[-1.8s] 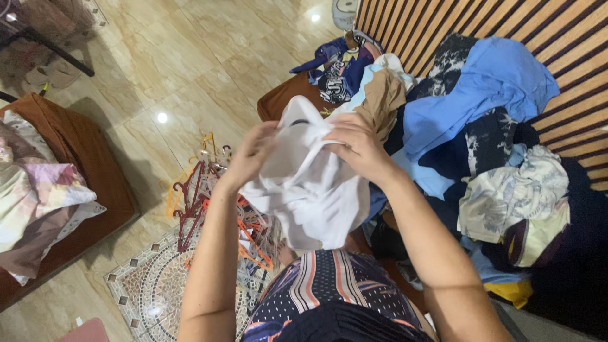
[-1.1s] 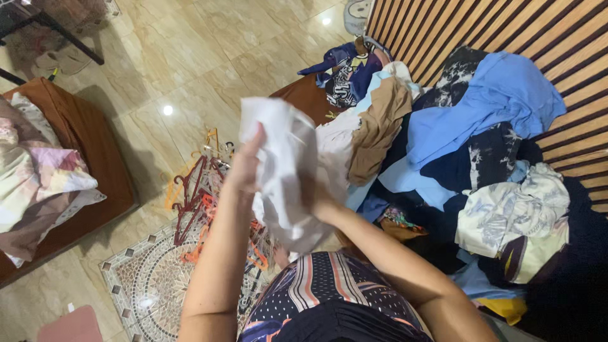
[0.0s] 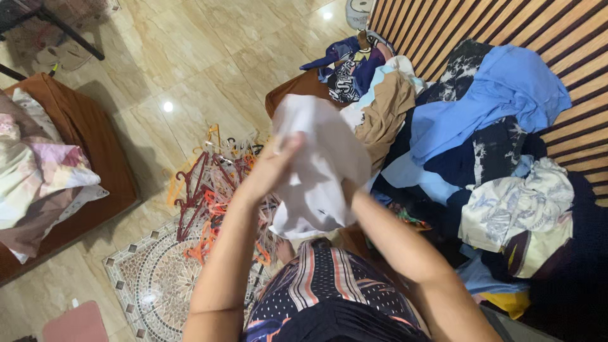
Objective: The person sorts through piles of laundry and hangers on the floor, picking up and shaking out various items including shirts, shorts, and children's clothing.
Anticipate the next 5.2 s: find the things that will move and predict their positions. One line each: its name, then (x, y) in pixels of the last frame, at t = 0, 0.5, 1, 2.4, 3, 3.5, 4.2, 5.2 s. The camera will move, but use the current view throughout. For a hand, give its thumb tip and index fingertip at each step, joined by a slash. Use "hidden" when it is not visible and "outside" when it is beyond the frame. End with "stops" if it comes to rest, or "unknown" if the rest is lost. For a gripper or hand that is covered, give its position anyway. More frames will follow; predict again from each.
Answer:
white garment: (318, 166) (351, 124) (329, 148) (288, 158) (272, 172) (256, 132) (312, 99) (312, 99)
tan garment: (385, 116) (385, 116) (385, 116) (385, 116) (385, 116) (385, 116) (371, 73) (411, 114)
left hand: (301, 139)/(307, 132) (285, 191)/(277, 164) (267, 176)/(276, 173) (214, 158)/(227, 148) (269, 189)/(254, 155) (215, 121)/(214, 109) (323, 144)/(327, 124) (317, 157)/(323, 161)
right hand: (311, 151)/(300, 144) (447, 62)/(424, 50) (376, 87)/(382, 74) (383, 106)/(381, 96) (269, 168)/(265, 160) (300, 102)/(296, 104) (354, 137)/(354, 132) (499, 62)/(486, 73)

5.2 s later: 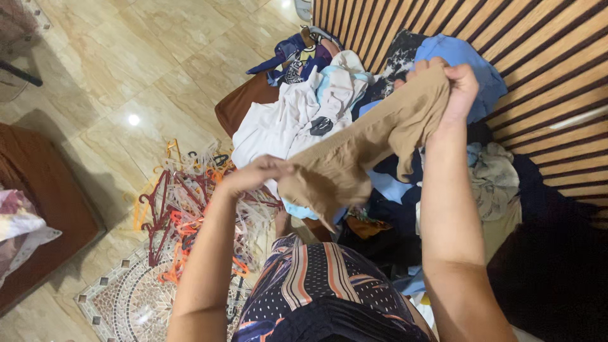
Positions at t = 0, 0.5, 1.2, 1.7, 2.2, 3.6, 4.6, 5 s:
tan garment: (366, 143) (316, 175) (273, 119) stops
blue jersey with orange stripes: (470, 71) (470, 71) (470, 71) (378, 113) (255, 178) (271, 204) (268, 183) (276, 181)
left hand: (288, 173)/(295, 175) (259, 140)/(250, 141) (303, 147)/(304, 125) (338, 156)/(338, 129) (223, 189)/(221, 150) (226, 190)/(232, 180) (281, 188)/(259, 174) (279, 186)/(255, 170)
right hand: (452, 70)/(442, 81) (369, 112)/(367, 109) (400, 144)/(421, 147) (374, 119)/(367, 107) (289, 134)/(283, 137) (276, 148)/(275, 149) (253, 155)/(253, 149) (260, 148)/(258, 142)

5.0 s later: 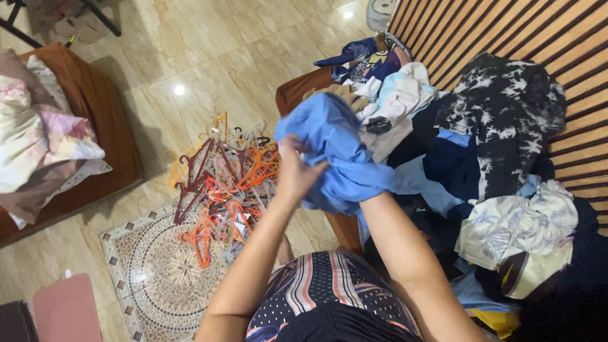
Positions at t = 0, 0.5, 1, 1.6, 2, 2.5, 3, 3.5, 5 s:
blue jersey with orange stripes: (333, 152) (339, 170) (345, 144) (356, 156) (368, 180) (298, 153) (308, 164) (280, 153) (282, 204)
left hand: (326, 162)/(306, 141) (352, 210)/(360, 197) (346, 180)/(346, 170) (362, 202)/(368, 196) (349, 201)/(347, 197) (259, 142)/(253, 138) (281, 126)/(299, 128) (236, 98)/(260, 96) (275, 145)/(285, 155)
right hand: (317, 120)/(315, 114) (333, 129)/(329, 122) (341, 125)/(335, 117) (348, 132)/(338, 122) (329, 124)/(320, 113) (354, 122)/(341, 101) (333, 143)/(332, 118) (312, 156)/(318, 136) (321, 121)/(322, 118)

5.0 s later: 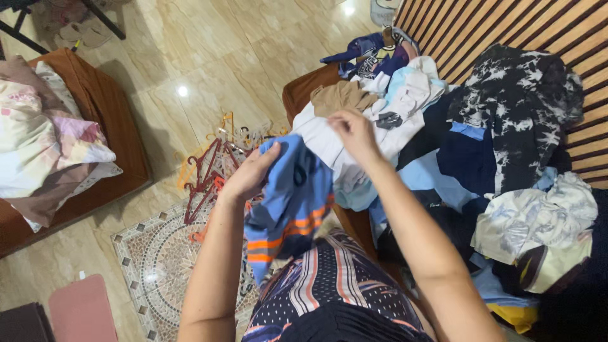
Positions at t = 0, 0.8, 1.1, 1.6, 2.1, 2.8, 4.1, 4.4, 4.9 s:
blue jersey with orange stripes: (290, 204) (294, 189) (333, 187) (335, 188) (425, 79) stops
black and white tie-dye garment: (518, 105) (518, 105) (518, 105) (518, 105) (518, 105) (392, 131) (379, 98) stops
navy garment: (465, 159) (465, 159) (465, 159) (465, 159) (465, 159) (465, 159) (555, 108) (386, 146) (305, 198)
left hand: (280, 145)/(291, 154) (277, 167)/(278, 149) (265, 228)/(262, 204) (319, 149)/(320, 120) (332, 184)/(337, 166) (370, 138)/(380, 135) (396, 159)/(406, 126) (332, 140)/(328, 122) (292, 129)/(294, 132)
right hand: (326, 120)/(327, 117) (292, 152)/(283, 145) (400, 109)/(391, 106) (318, 139)/(318, 139) (492, 121)/(539, 124) (430, 140)/(432, 139) (435, 135)/(426, 137) (364, 154)/(370, 151) (344, 116)/(350, 117)

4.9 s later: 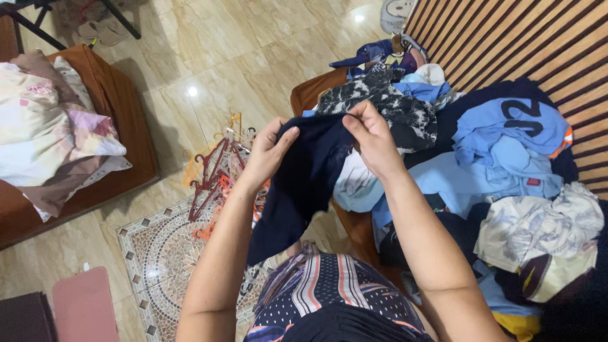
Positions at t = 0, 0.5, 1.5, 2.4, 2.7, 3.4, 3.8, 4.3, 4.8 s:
navy garment: (304, 176) (287, 146) (335, 166) (296, 186) (309, 185) (320, 170) (321, 190) (352, 141) (356, 156)
left hand: (295, 128)/(297, 132) (281, 128)/(270, 95) (274, 170)/(287, 169) (294, 172)/(292, 169) (307, 169)/(307, 163) (253, 156)/(256, 155) (353, 164)/(359, 164) (336, 168)/(339, 163) (342, 168)/(330, 151)
right hand: (345, 118)/(351, 120) (301, 173)/(292, 167) (354, 103)/(364, 101) (322, 134)/(316, 134) (306, 146)/(298, 147) (399, 101)/(395, 95) (306, 169)/(304, 161) (329, 130)/(328, 121) (351, 132)/(353, 125)

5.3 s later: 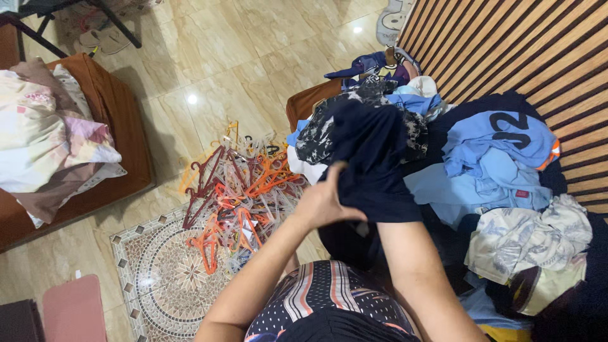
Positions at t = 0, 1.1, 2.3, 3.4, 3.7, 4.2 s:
navy garment: (369, 171) (311, 188) (275, 184) (302, 188) (321, 191) (299, 180)
left hand: (359, 218)/(338, 170) (260, 158)/(250, 158) (244, 161)/(260, 153) (321, 197)/(322, 176) (335, 206)/(335, 183) (229, 183)/(233, 157)
right hand: (356, 140)/(358, 133) (452, 102)/(456, 95) (332, 149)/(332, 133) (282, 188)/(275, 185) (288, 192)/(279, 189) (410, 139)/(403, 131)

